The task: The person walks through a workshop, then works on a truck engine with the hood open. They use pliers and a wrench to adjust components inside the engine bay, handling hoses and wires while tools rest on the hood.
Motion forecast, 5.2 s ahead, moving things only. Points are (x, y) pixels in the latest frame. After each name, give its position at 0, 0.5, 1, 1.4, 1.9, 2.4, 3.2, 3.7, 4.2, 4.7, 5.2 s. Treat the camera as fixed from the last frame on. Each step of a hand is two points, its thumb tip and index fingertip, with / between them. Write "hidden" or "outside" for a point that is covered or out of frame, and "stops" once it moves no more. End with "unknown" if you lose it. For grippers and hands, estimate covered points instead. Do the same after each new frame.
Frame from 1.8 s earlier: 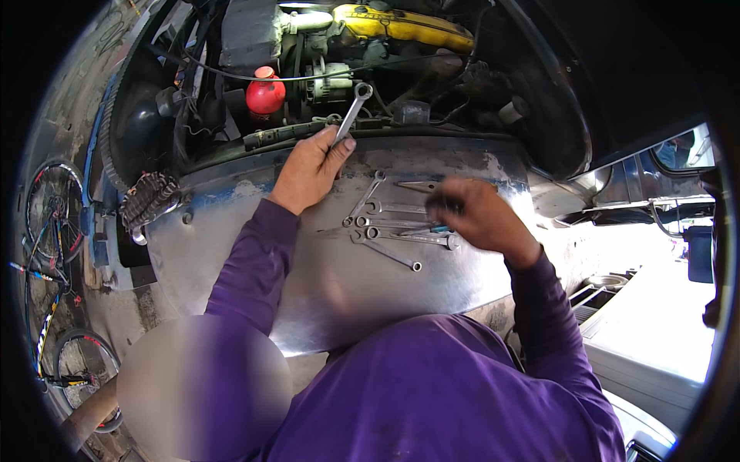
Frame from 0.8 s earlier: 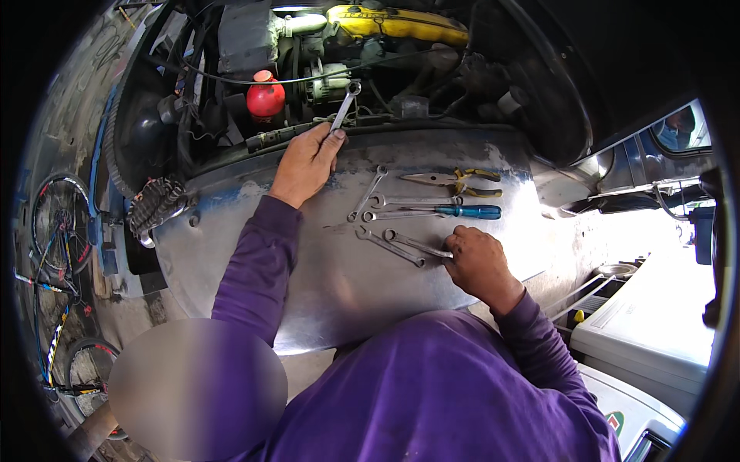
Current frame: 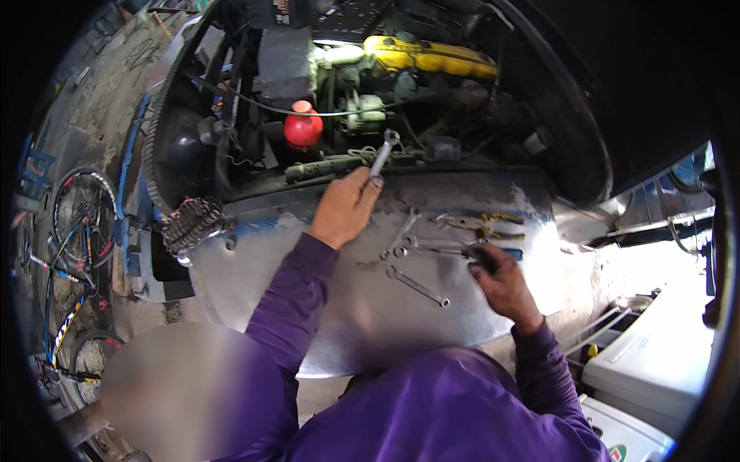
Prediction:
silver combination wrench: (379, 161) (369, 179) hidden hidden hidden hidden hidden hidden hidden hidden hidden
offset ring wrench: (472, 255) (476, 129) (463, 122) (461, 126) stops
left hand: (380, 181)/(371, 187) (364, 192)/(361, 185) (324, 167)/(318, 166) (314, 170)/(310, 170) (317, 161)/(313, 162) (317, 171)/(317, 165) (317, 169)/(317, 171) (315, 167)/(312, 168) (324, 153)/(327, 158) stops
right hand: (474, 265)/(472, 249) (482, 140)/(482, 134) (473, 135)/(469, 131) (474, 136)/(470, 130) (474, 139)/(471, 131) stops

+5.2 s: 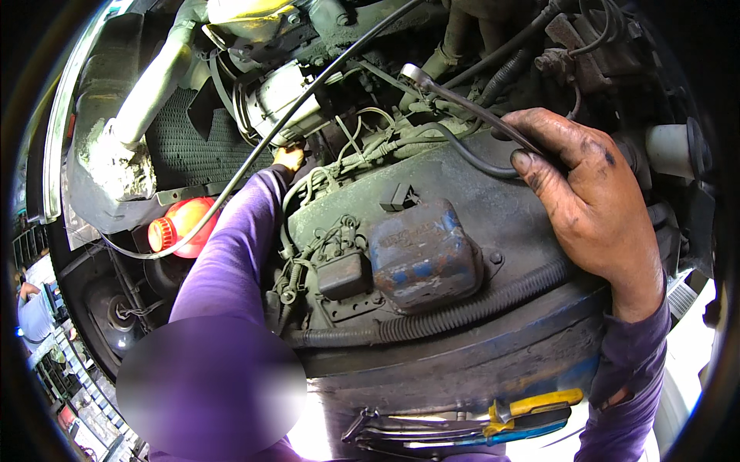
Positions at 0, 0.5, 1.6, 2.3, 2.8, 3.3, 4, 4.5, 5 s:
offset ring wrench: (480, 112) (481, 122) hidden hidden hidden hidden hidden (502, 208) (456, 408)
left hand: (295, 140)/(300, 142) (308, 145)/(306, 144) (326, 161)/(325, 168) (327, 160)/(324, 166) (320, 161)/(317, 165) (322, 156)/(323, 161) (327, 159)/(327, 161) (324, 162)/(319, 162) (283, 432)/(258, 432)
right hand: (530, 155)/(518, 126) (529, 164)/(518, 130) (366, 104)/(370, 111) (362, 106)/(365, 114) (365, 128)/(376, 128) (364, 124)/(367, 104) (403, 122)/(404, 119) (533, 272)/(521, 199) (478, 426)/(464, 407)

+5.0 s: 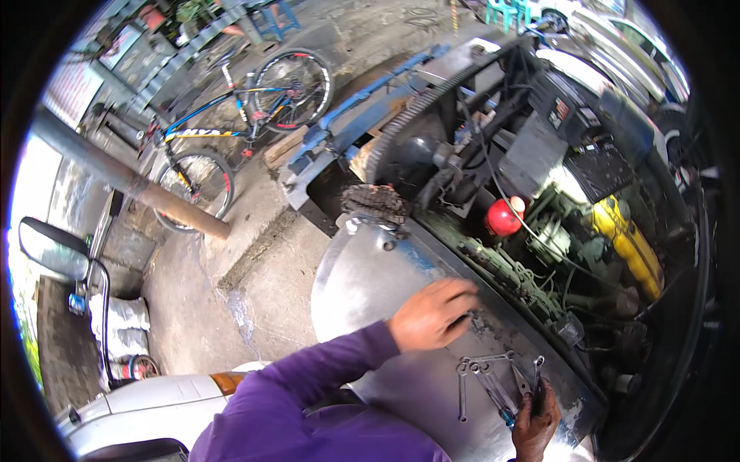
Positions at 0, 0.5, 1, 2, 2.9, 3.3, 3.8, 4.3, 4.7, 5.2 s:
offset ring wrench: (536, 380) (445, 381) (339, 308) (237, 194) hidden hidden hidden hidden hidden hidden
wooden block: (286, 147) (286, 147) (286, 147) (286, 147) (286, 147) (286, 147) (291, 155) (295, 155) (275, 180) (262, 215)
left hand: (464, 319)/(474, 304) (389, 349)/(386, 324) (313, 331)/(312, 317) (227, 193)/(247, 199) (217, 287)/(220, 293) (214, 262)/(218, 269) (224, 263)/(226, 266) (224, 228)/(227, 235) (216, 244)/(219, 250) (210, 233)/(210, 239)
right hand: (529, 399)/(540, 381) (443, 398)/(450, 380) (332, 326)/(341, 307) (239, 197)/(239, 192) (277, 175)/(282, 175) (295, 155)/(299, 152) (309, 136)/(309, 131) (311, 148)/(314, 144) (269, 198)/(280, 200) (254, 219)/(250, 231)

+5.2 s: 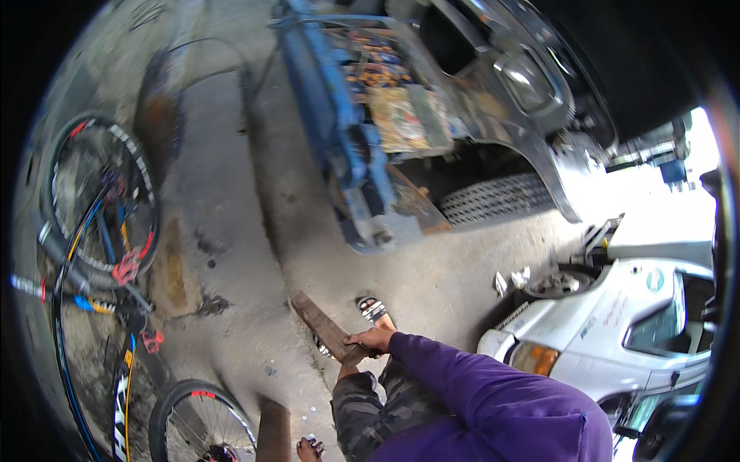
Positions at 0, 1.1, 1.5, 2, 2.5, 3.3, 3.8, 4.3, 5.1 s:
silver combination wrench: hidden hidden hidden (501, 229) (545, 215) (594, 198) (568, 175) (571, 176) (584, 175)
offset ring wrench: hidden hidden (497, 310) (521, 305) (541, 287) hidden hidden hidden hidden
wooden block: (327, 329) (428, 251) (428, 251) (428, 251) (428, 251) (428, 251) hidden hidden hidden
left hand: (297, 435)/(303, 436) (399, 315)/(394, 321) (426, 256)/(418, 263) (505, 210)/(496, 216) (505, 226)/(494, 231) (595, 180)/(592, 190) (566, 155)/(566, 165) (572, 174)/(566, 168) (579, 163)/(581, 170)
right hand: (345, 339)/(357, 351) (458, 310)/(460, 320) (499, 304)/(495, 314) (524, 298)/(521, 306) (545, 280)/(539, 287) (554, 264)/(550, 270) (562, 251)/(560, 256) (560, 232)/(556, 232) (609, 186)/(608, 190)

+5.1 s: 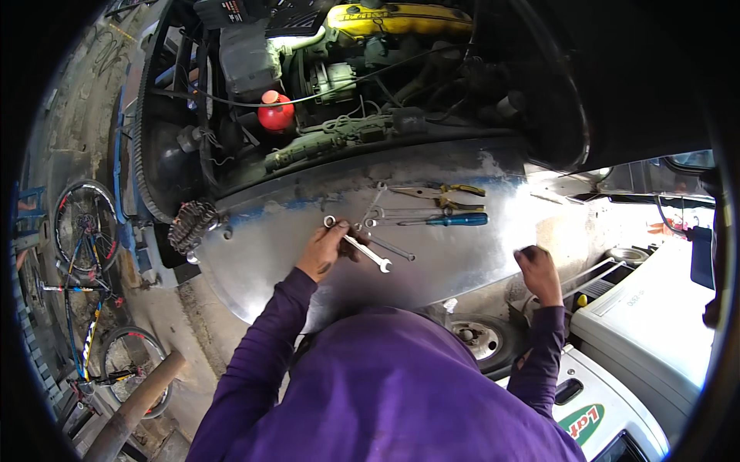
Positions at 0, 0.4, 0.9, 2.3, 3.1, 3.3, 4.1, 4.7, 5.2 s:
silver combination wrench: (357, 244) (346, 248) (350, 250) (350, 252) (398, 233) (441, 214) hidden hidden hidden
steel combination wrench: (414, 211) (414, 211) (414, 211) (433, 206) hidden hidden hidden (372, 105) (372, 104)
yellow-handled pliers: (442, 195) (442, 195) (442, 195) (450, 188) (462, 190) stops
blue-handled screwdriver: (447, 221) (447, 221) (447, 221) (457, 211) (476, 217) stops
left hand: (341, 222)/(354, 233) (319, 214)/(337, 232) (326, 213)/(342, 234) (327, 212)/(342, 235) (416, 226)/(415, 222) (449, 210)/(447, 180) (329, 125)/(321, 119) (316, 131)/(303, 129) (316, 144)/(310, 140)
right hand: (518, 254)/(521, 258) (426, 222)/(430, 215) (437, 229)/(441, 222) (462, 220)/(460, 177) (396, 248)/(394, 223) (414, 195)/(410, 169) (387, 112)/(383, 110) (367, 111)/(363, 110) (365, 108)/(365, 113)

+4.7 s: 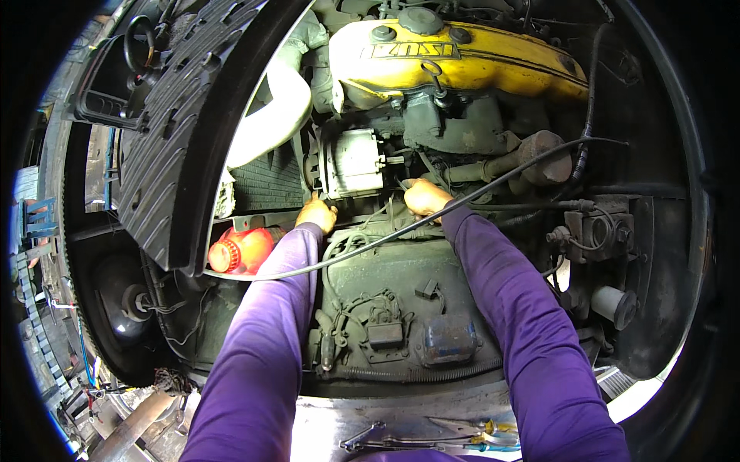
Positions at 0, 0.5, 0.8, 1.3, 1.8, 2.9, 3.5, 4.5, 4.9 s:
left hand: (333, 210)/(317, 202) (337, 211)/(331, 204) (336, 209)/(333, 214) stops
right hand: (403, 197)/(399, 189) (399, 200)/(399, 205) (395, 196)/(404, 181) (399, 190)/(401, 195) (395, 187)/(400, 193) (399, 191)/(397, 192) (396, 194)/(398, 194) (398, 182)/(399, 186) (400, 201)/(403, 189)

